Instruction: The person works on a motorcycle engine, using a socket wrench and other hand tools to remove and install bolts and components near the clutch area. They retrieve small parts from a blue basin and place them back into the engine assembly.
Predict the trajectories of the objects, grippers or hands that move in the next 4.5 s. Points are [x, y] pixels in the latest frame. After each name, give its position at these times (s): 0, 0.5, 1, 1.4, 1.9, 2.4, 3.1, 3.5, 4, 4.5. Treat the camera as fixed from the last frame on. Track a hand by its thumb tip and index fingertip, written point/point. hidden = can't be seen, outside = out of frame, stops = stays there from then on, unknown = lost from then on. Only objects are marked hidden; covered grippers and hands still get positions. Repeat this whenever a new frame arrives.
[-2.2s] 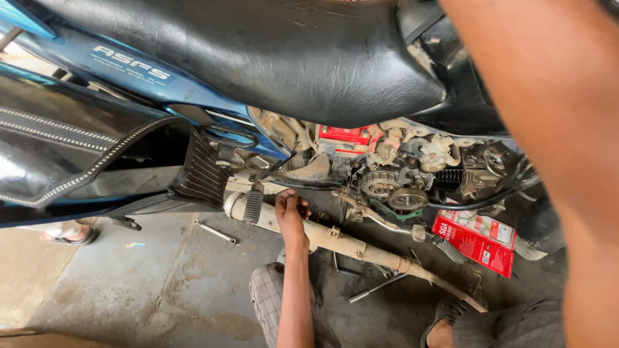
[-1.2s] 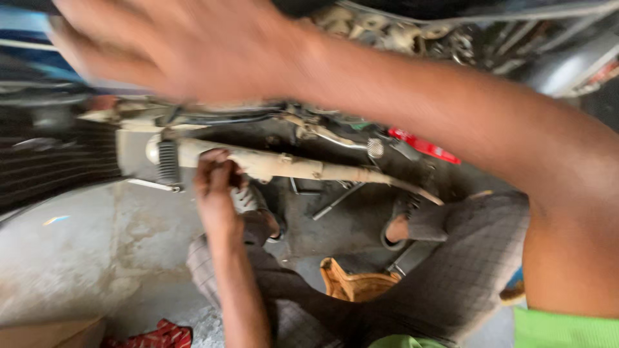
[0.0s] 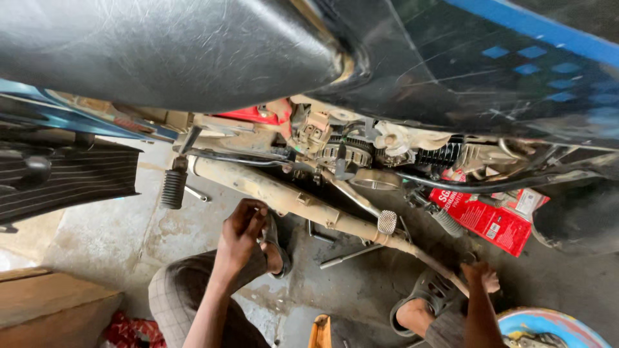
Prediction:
round metal cover plate: hidden hidden hidden hidden outside outside outside outside outside [393, 211]
small metal ring: [469, 259] hidden hidden hidden outside hidden hidden hidden hidden hidden
left hand: [263, 213]/[266, 211] [301, 236]/[301, 228] [247, 228]/[244, 222] [268, 236]/[270, 225] [270, 199]/[266, 193] [273, 216]/[271, 208] [261, 246]/[261, 233] [295, 268]/[295, 253] [344, 249]/[347, 238] [387, 214]/[389, 206]
right hand: [465, 258]/[475, 258] [367, 273]/[368, 270] [324, 282]/[324, 278] [507, 281]/[517, 271] outside outside outside outside outside [401, 217]/[411, 196]

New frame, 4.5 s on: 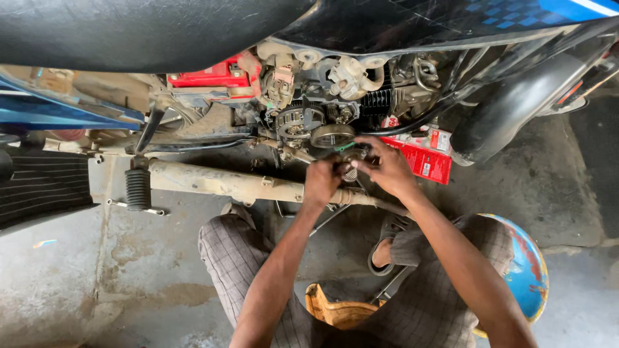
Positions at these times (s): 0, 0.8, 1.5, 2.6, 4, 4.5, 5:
round metal cover plate: [350, 159] [332, 147] [334, 145] [331, 150] hidden hidden [334, 148]
left hand: [345, 165]/[345, 158] [326, 149]/[322, 149] [322, 139]/[313, 149] [320, 149]/[313, 158] [316, 153]/[309, 163] [312, 157]/[306, 164] [318, 149]/[309, 163]
right hand: [357, 163]/[360, 144] [334, 148]/[337, 145] [336, 138]/[348, 145] [335, 149]/[351, 159] unknown

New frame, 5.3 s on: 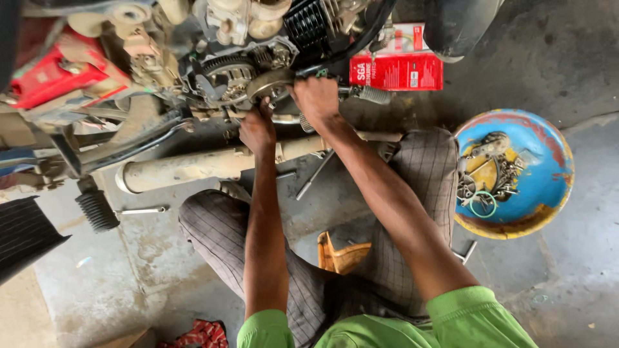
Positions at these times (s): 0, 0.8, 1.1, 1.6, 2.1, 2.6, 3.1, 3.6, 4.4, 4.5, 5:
beige cloth rag: hidden hidden hidden hidden outside [345, 263] [483, 194] [506, 175] [507, 166] [504, 164] [504, 160]
left hand: [267, 87]/[267, 107] [270, 129]/[258, 123] [280, 180]/[280, 146] [269, 202]/[265, 183] [293, 193]/[294, 181] [334, 272]/[337, 259] [503, 231]/[517, 219] [474, 179]/[485, 174] [480, 169]/[485, 163] [477, 168]/[483, 161] [474, 166]/[481, 159]
right hand: [283, 86]/[299, 90] [298, 141]/[302, 131] [516, 151]/[528, 141] [513, 192]/[500, 192] outside [374, 306]/[366, 281] [468, 241]/[463, 240] [512, 222]/[515, 217] [491, 209]/[496, 211] [502, 213]/[504, 214] [504, 203]/[503, 203]

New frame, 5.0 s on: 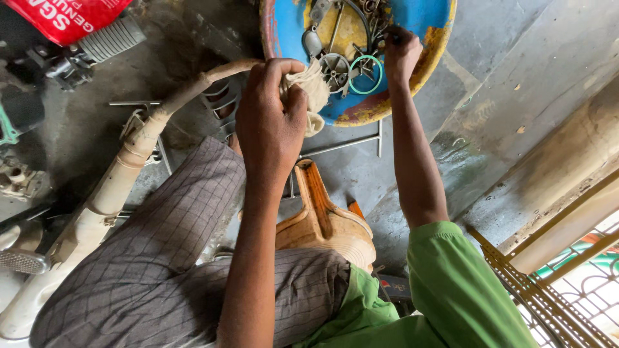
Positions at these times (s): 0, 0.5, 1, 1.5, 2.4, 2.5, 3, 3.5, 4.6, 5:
beige cloth rag: [310, 92] [289, 99] [273, 119] [260, 111] outside outside outside outside hidden hidden
small metal screws: hidden hidden [384, 39] [392, 29] [289, 150] [266, 178] [141, 327] [31, 264] outside outside
left hand: [295, 86]/[296, 70] [280, 90]/[281, 73] [268, 98]/[264, 82] [261, 96]/[257, 79] outside outside outside [27, 256]/[27, 246] outside outside
right hand: [388, 27]/[387, 27] [383, 24]/[387, 20] [383, 29]/[382, 20] [389, 19]/[393, 15] outside outside [147, 333]/[158, 324] [8, 284]/outside outside outside

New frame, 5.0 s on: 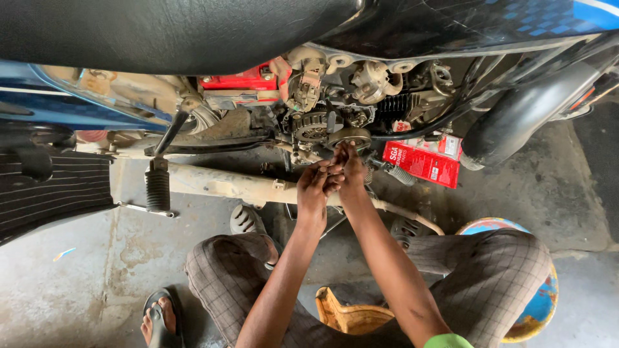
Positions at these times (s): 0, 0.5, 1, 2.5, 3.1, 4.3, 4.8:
small metal screws: [337, 164] [334, 160] [333, 166] [330, 163] [330, 164] [329, 163] [333, 189]
left hand: [322, 168]/[328, 163] [320, 167]/[325, 161] [322, 163]/[328, 159] [319, 167]/[324, 162] [317, 167]/[323, 162] [315, 168]/[320, 160] [327, 195]/[324, 172]
right hand: [354, 135]/[338, 143] [353, 127]/[339, 136] [348, 127]/[347, 133] [350, 131]/[341, 138] [350, 131]/[341, 139] [347, 129]/[345, 138] [331, 183]/[327, 180]

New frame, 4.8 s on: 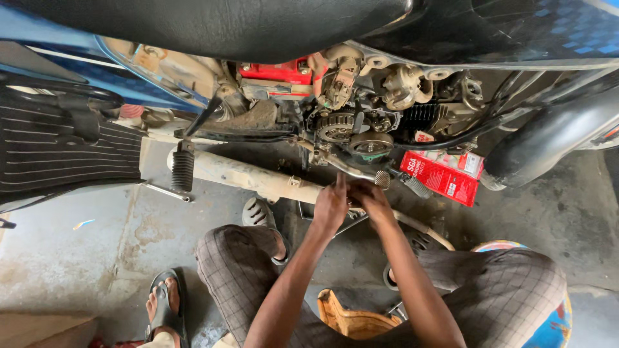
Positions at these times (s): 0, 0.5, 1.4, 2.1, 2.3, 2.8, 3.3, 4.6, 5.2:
small metal screws: [349, 191] [355, 168] [351, 163] hidden hidden hidden hidden hidden hidden
left hand: [343, 197]/[343, 174] [336, 186]/[340, 161] [340, 191]/[342, 163] [349, 186]/[344, 160] [348, 187]/[343, 158] [345, 186]/[343, 159] [345, 187]/[343, 159] [354, 187]/[346, 159] [351, 191]/[351, 159]
right hand: [349, 186]/[345, 182] [363, 159]/[364, 157] [362, 143]/[357, 144] [359, 141]/[353, 142] [359, 141]/[353, 141] [360, 141]/[354, 140] [361, 141]/[354, 139] [358, 174]/[349, 169] [384, 159]/[386, 155]

